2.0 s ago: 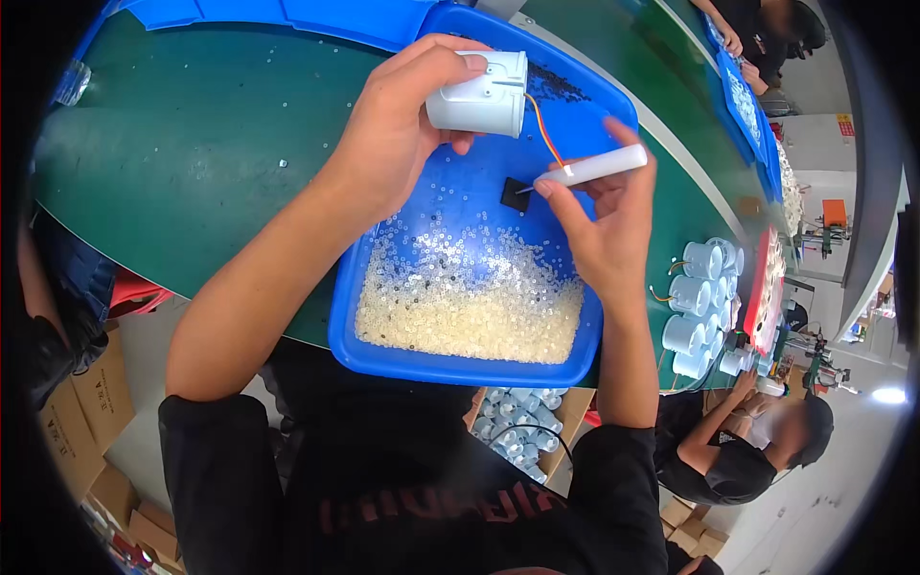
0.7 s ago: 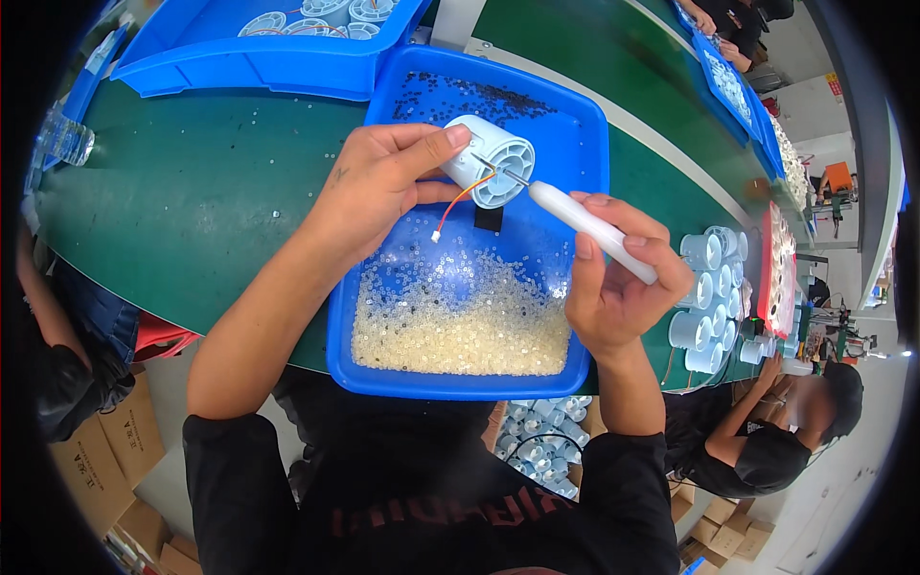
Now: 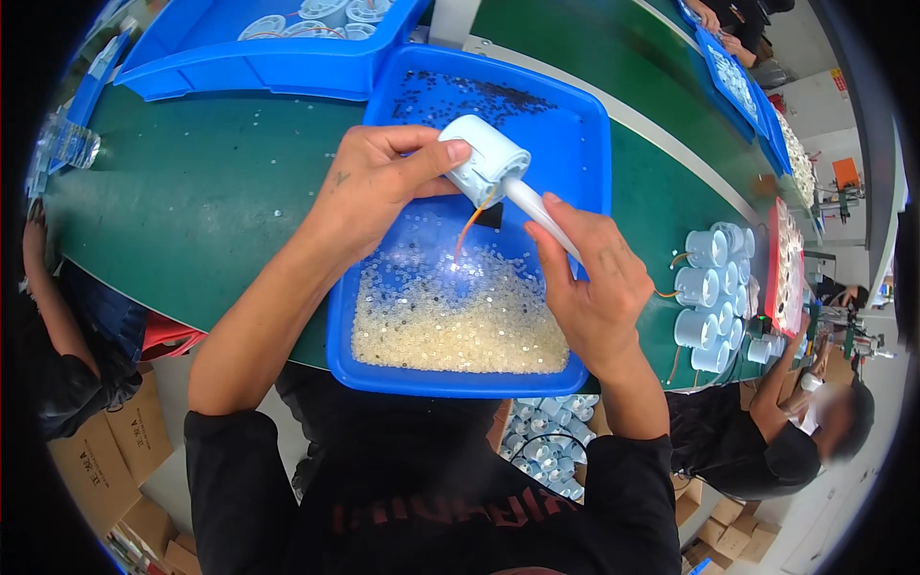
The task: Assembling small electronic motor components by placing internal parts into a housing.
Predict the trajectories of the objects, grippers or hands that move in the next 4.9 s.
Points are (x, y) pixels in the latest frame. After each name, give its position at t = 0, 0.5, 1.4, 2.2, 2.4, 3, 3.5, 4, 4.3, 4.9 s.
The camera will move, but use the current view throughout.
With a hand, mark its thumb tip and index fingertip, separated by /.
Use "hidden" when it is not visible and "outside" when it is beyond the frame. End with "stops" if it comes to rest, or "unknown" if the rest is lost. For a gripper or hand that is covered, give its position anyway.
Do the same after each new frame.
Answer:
light blue cylindrical motor housing with wire: (483, 160) (508, 142) (532, 186) (536, 176) (516, 173) (427, 124) (289, 1) hidden hidden hidden
white-handled metal-tipped tool: (538, 211) (545, 185) hidden hidden hidden (566, 238) (541, 254) (560, 251) (578, 284) (559, 247)
left hand: (464, 145)/(473, 156) (498, 158)/(493, 140) (517, 206)/(551, 132) (519, 198)/(549, 132) (535, 189)/(556, 118) (442, 164)/(396, 80) outside (292, 13)/outside (183, 495)/(240, 509) (185, 412)/(198, 420)
right hand: (533, 231)/(560, 208) (547, 213)/(572, 165) (556, 233)/(555, 174) (544, 224)/(550, 173) (553, 228)/(546, 196) (535, 225)/(527, 216) (511, 248)/(512, 234) (528, 248)/(525, 243) (537, 261)/(533, 265) (529, 232)/(537, 239)

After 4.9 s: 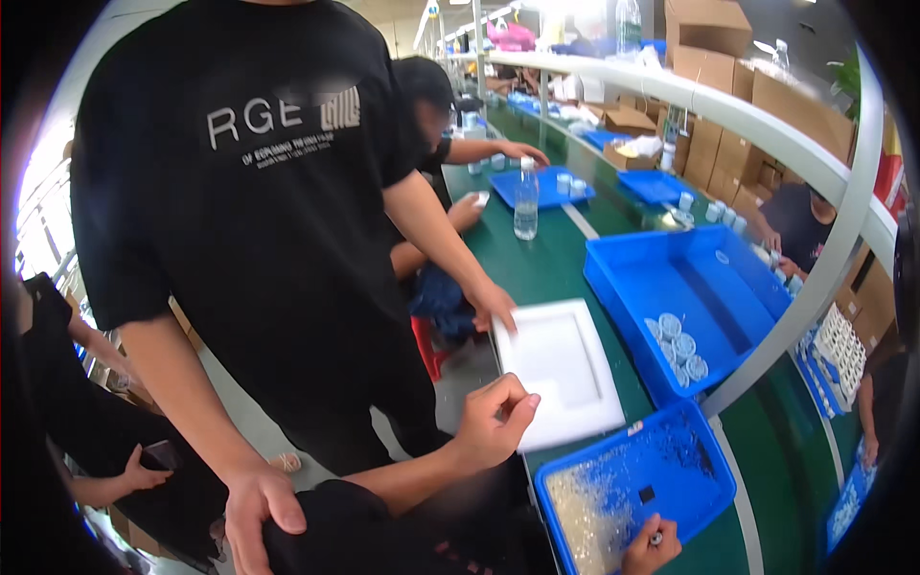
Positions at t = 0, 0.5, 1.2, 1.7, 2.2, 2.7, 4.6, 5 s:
white-handled metal-tipped tool: (655, 539) (718, 544) (710, 545) (685, 528) hidden hidden outside outside
shallow blue tray of small washers: (632, 492) (632, 492) (632, 492) (642, 480) (580, 467) (630, 483) (624, 479) (618, 475)
white foam tray: (556, 372) (579, 387) (571, 390) (647, 373) (676, 467) (655, 571) (673, 572) (661, 574)
left hand: (530, 402)/(525, 409) (572, 448)/(583, 419) (551, 484)/(586, 420) (579, 484)/(597, 389) (613, 554)/(656, 521) (583, 441)/(596, 421) (578, 401)/(585, 399) (580, 419)/(590, 402)
right hand: (654, 519)/(651, 528) (718, 532)/(724, 544) (706, 534)/(708, 547) (680, 519)/(703, 518) (688, 547)/(724, 533) outside (620, 572)/outside (594, 573)/outside

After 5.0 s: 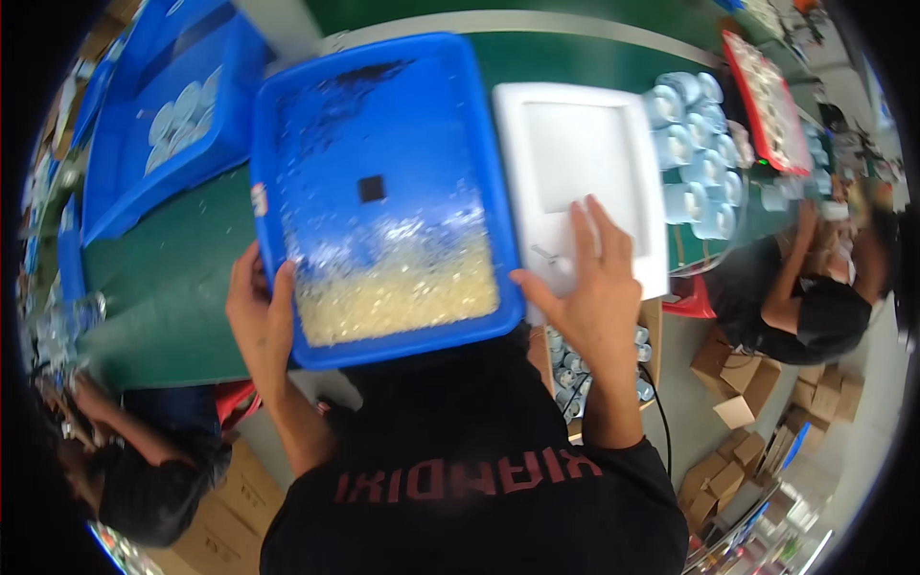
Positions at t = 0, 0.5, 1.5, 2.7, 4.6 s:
white-handled metal-tipped tool: (558, 264) (594, 306) (511, 366) (686, 127) hidden
shallow blue tray of small washers: (384, 201) (388, 206) (332, 157) (507, 32) (516, 42)
white foam tray: (581, 194) (616, 223) (498, 277) (473, 251) (451, 276)
left hand: (288, 263)/(269, 242) (277, 270)/(261, 244) (206, 228)/(186, 197) (360, 214)/(337, 162) (444, 60)/(471, 57)
right hand: (532, 273)/(584, 210) (583, 310)/(612, 253) (499, 348)/(492, 338) (658, 107)/(639, 87) (723, 200)/(728, 174)

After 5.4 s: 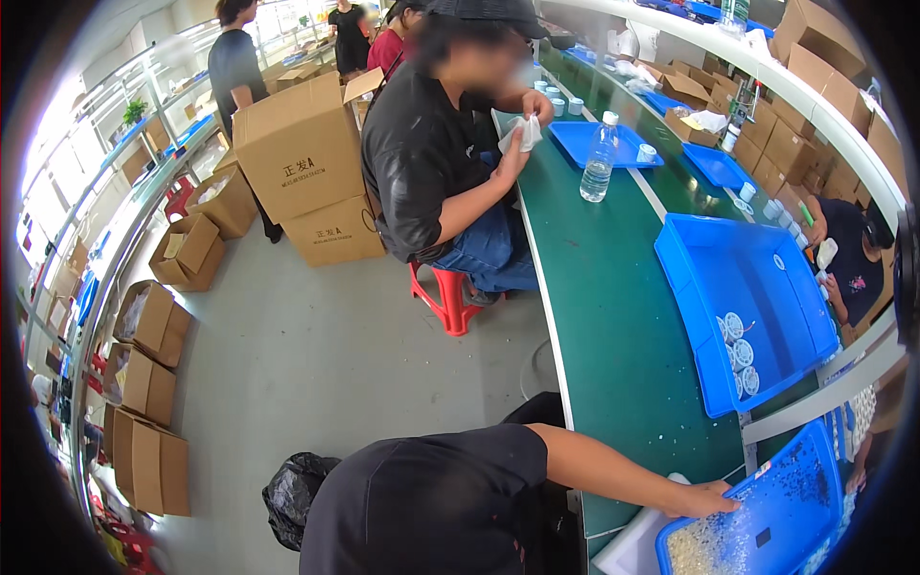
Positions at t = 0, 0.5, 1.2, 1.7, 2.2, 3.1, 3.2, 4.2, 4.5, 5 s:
shallow blue tray of small washers: (758, 529) (744, 531) (743, 533) (732, 556) (729, 542) (724, 548) (722, 550) (711, 563) stops
left hand: (739, 506)/(737, 515) (730, 515)/(738, 511) (726, 517)/(737, 509) (714, 539)/(727, 528) (717, 511)/(724, 505) (710, 520)/(723, 513) (708, 522)/(721, 515) (703, 527)/(711, 519) (703, 524)/(713, 516) (704, 518)/(714, 510)

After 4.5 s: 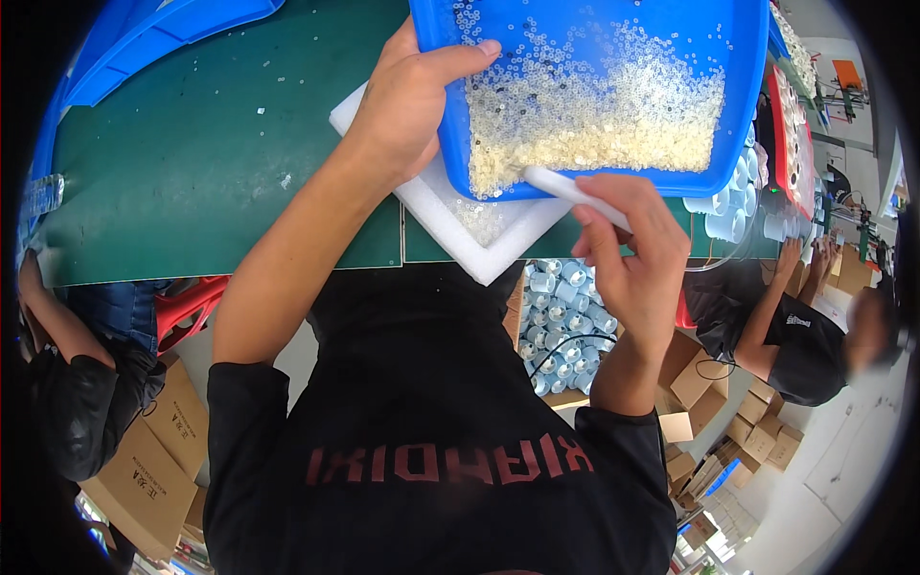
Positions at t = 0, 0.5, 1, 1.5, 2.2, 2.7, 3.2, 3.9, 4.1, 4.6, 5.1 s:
white-handled metal-tipped tool: (572, 194) (566, 199) (580, 207) (624, 215) (594, 231) (606, 229) (603, 245) (584, 233) (612, 259) (652, 255) hidden
shallow blue tray of small washers: (595, 55) (586, 50) (579, 43) (574, 20) outside (556, 4) (558, 10) (558, 12) (561, 14) (588, 17) (627, 4)
right hand: (592, 208)/(591, 188) (581, 214)/(584, 191) (591, 225)/(595, 200) (624, 232)/(643, 215) (606, 246)/(608, 225) (624, 255)/(626, 236) (616, 286)/(605, 273) (608, 260)/(608, 238) (629, 272)/(628, 236) (682, 239)/(665, 192) (745, 174)/(728, 147)

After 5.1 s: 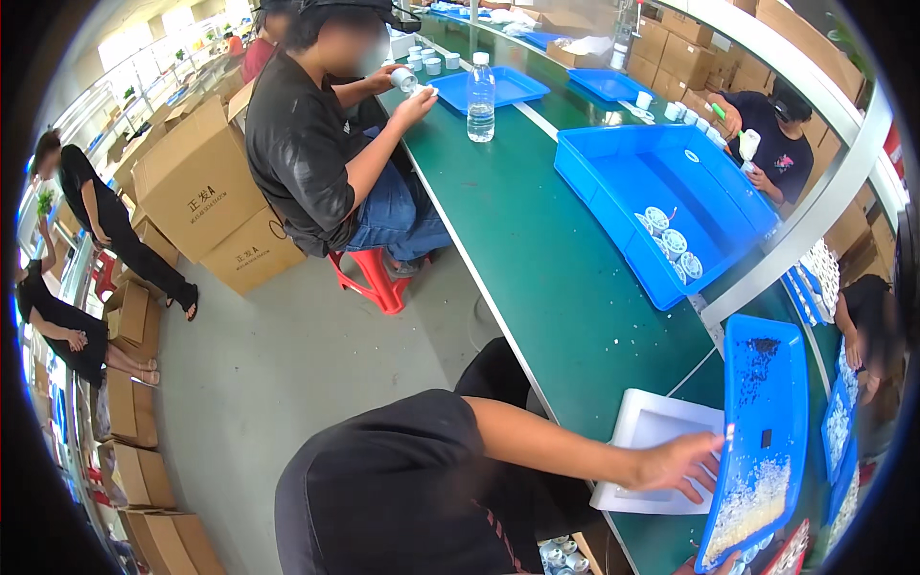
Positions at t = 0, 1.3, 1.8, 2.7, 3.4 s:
white-handled metal-tipped tool: hidden (675, 454) (645, 473) (648, 500) (724, 454)
shallow blue tray of small washers: (755, 438) (706, 453) (711, 445) (725, 426) (733, 416)
left hand: (720, 438)/(727, 457) (704, 350)/(704, 360) (707, 357)/(708, 364) (716, 345)/(717, 348) (716, 337)/(718, 339)
right hand: (734, 557)/(736, 545) (691, 446)/(701, 401) (664, 470)/(679, 416) (667, 500)/(674, 460) (726, 470)/(729, 441)

